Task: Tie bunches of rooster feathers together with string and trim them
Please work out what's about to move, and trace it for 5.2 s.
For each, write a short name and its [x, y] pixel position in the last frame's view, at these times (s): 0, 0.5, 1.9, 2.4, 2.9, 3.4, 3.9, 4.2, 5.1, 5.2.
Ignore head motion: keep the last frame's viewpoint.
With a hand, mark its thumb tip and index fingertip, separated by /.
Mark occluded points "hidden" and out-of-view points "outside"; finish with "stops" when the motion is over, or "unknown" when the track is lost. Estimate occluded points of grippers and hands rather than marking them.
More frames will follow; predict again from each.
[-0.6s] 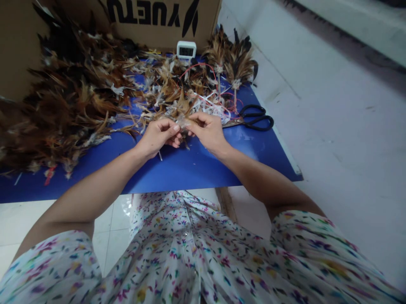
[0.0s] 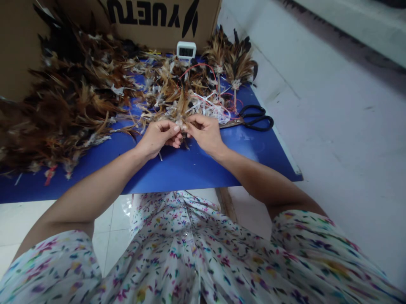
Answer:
small bunch of brown rooster feathers: [182, 117] [183, 117] [184, 121] [185, 122] [184, 122] [184, 121] [169, 103] [177, 109] [162, 101] [162, 101]
left hand: [187, 126]/[178, 133] [186, 126]/[178, 132] [185, 129]/[180, 135] [187, 130]/[181, 135] [188, 131]/[181, 138] [188, 132]/[180, 140] [172, 110]/[166, 118] [178, 120]/[170, 126] [166, 112]/[159, 118] [164, 111]/[159, 117]
right hand: [178, 122]/[184, 126] [177, 121]/[183, 127] [177, 125]/[185, 131] [179, 125]/[187, 132] [178, 127]/[188, 134] [177, 129]/[188, 132] [186, 128]/[184, 127] [186, 133]/[183, 132] [182, 135]/[182, 139] [183, 133]/[184, 136]

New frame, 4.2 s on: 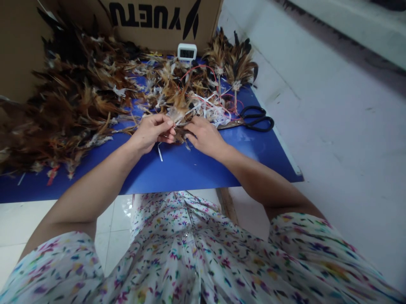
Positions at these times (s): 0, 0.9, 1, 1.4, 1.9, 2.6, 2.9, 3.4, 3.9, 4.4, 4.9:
small bunch of brown rooster feathers: [178, 111] [164, 103] [164, 102] [163, 101] [167, 103] [176, 111] [182, 115] [181, 115] [174, 106] [184, 123] [184, 124]
left hand: [179, 121]/[171, 126] [167, 113]/[160, 119] [165, 112]/[160, 118] [165, 109]/[160, 115] [169, 111]/[162, 118] [178, 120]/[170, 125] [183, 125]/[177, 130] [181, 122]/[174, 128] [175, 118]/[170, 124] [184, 127]/[177, 133] [183, 124]/[176, 132]
right hand: [187, 133]/[183, 133] [183, 136]/[183, 139] [183, 134]/[185, 136] [182, 131]/[185, 124] [181, 125]/[188, 126] [181, 127]/[190, 126] [179, 131]/[188, 129] [179, 128]/[185, 130] [186, 116]/[191, 124] [186, 114]/[192, 126] [180, 119]/[184, 126]

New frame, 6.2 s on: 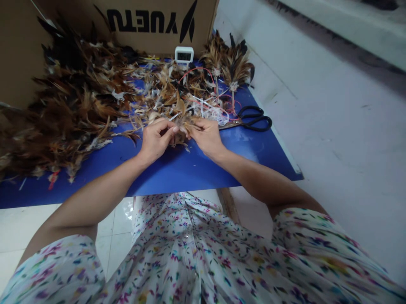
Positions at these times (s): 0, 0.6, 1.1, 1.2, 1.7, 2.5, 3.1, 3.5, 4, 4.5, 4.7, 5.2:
small bunch of brown rooster feathers: [183, 125] [183, 125] [171, 106] [168, 104] [175, 113] [171, 108] [155, 96] [162, 101] [171, 109] [180, 117] [178, 118] [182, 126]
left hand: [182, 126]/[176, 135] [182, 127]/[175, 135] [173, 117]/[167, 125] [172, 114]/[165, 124] [180, 123]/[173, 130] [174, 121]/[169, 127] [160, 106]/[157, 117] [165, 112]/[162, 121] [173, 119]/[167, 125] [178, 125]/[171, 130] [175, 122]/[170, 128] [178, 125]/[173, 132]
right hand: [178, 123]/[185, 133] [180, 121]/[184, 123] [185, 124]/[185, 121] [185, 127]/[184, 123] [179, 130]/[180, 135] [190, 111]/[190, 118] [183, 135]/[175, 133] [180, 134]/[178, 136] [180, 131]/[182, 134] [179, 131]/[188, 135] [180, 130]/[188, 134] [179, 133]/[185, 135]

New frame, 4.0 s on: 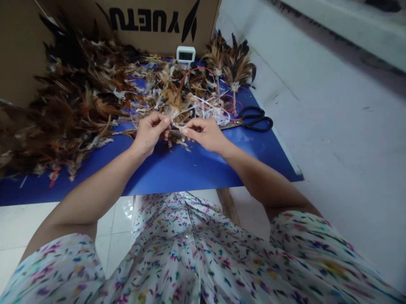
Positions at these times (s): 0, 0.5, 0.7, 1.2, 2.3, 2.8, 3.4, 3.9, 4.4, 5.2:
small bunch of brown rooster feathers: [173, 108] [181, 117] [179, 118] [183, 125] [185, 135] [183, 119] [187, 121] [188, 121] [191, 123] [185, 126]
left hand: [174, 118]/[168, 125] [179, 124]/[172, 129] [176, 122]/[171, 128] [179, 125]/[174, 132] [179, 138]/[177, 143] [180, 125]/[175, 134] [181, 129]/[178, 137] [186, 131]/[181, 140] [187, 133]/[184, 138] [189, 134]/[180, 139]
right hand: [181, 131]/[183, 134] [179, 130]/[188, 135] [181, 130]/[188, 134] [179, 133]/[186, 135] [186, 136]/[190, 139] [183, 122]/[187, 121] [179, 130]/[183, 127] [181, 127]/[182, 123] [181, 130]/[183, 127] [184, 125]/[187, 116]

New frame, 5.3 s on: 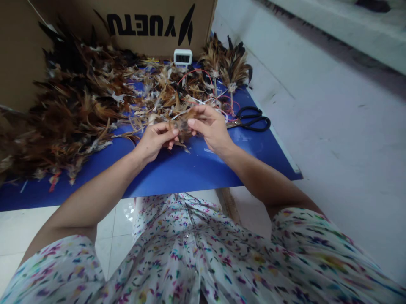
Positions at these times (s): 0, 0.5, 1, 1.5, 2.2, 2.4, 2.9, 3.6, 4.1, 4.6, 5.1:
small bunch of brown rooster feathers: [180, 125] [162, 105] [160, 104] [163, 104] [170, 110] [175, 121] [181, 119] [184, 121] [183, 119] [161, 103] [161, 105]
left hand: [184, 132]/[175, 137] [168, 112]/[161, 121] [165, 112]/[160, 120] [168, 114]/[162, 123] [172, 121]/[165, 127] [176, 124]/[170, 130] [178, 125]/[175, 131] [176, 127]/[176, 132] [172, 125]/[173, 131] [162, 112]/[158, 121] [162, 113]/[158, 122]
right hand: [185, 120]/[187, 113] [183, 146]/[184, 147] [182, 141]/[186, 141] [181, 134]/[184, 132] [182, 126]/[188, 123] [180, 126]/[187, 126] [180, 125]/[182, 126] [176, 127]/[181, 128] [177, 125]/[183, 129] [183, 138]/[179, 136] [186, 132]/[185, 135]

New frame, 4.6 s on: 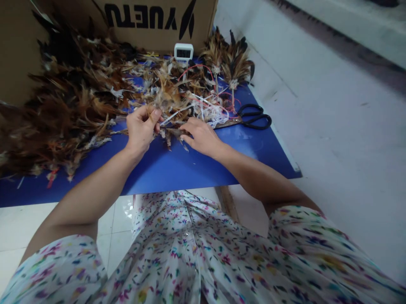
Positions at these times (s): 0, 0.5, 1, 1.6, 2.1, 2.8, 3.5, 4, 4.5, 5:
small bunch of brown rooster feathers: [161, 98] [162, 100] [166, 102] [173, 108] [175, 111] [178, 116] [180, 125] stops
brown feather with grey fluff: [178, 133] [179, 126] [179, 127] [180, 133] [182, 135] [191, 139] [205, 125] [199, 127] [197, 127] [195, 129]
left hand: [162, 108]/[158, 117] [162, 109]/[158, 118] [168, 111]/[160, 120] [173, 118]/[165, 124] [176, 119]/[167, 126] [182, 124]/[175, 130] [182, 127]/[178, 134] [182, 125]/[178, 136] stops
right hand: [183, 135]/[179, 133] [187, 128]/[186, 132] [185, 130]/[186, 133] [182, 136]/[185, 139] [182, 135]/[188, 139] [176, 134]/[179, 128] [185, 122]/[185, 126] [181, 125]/[184, 130] [177, 125]/[183, 132] [178, 128]/[182, 136]

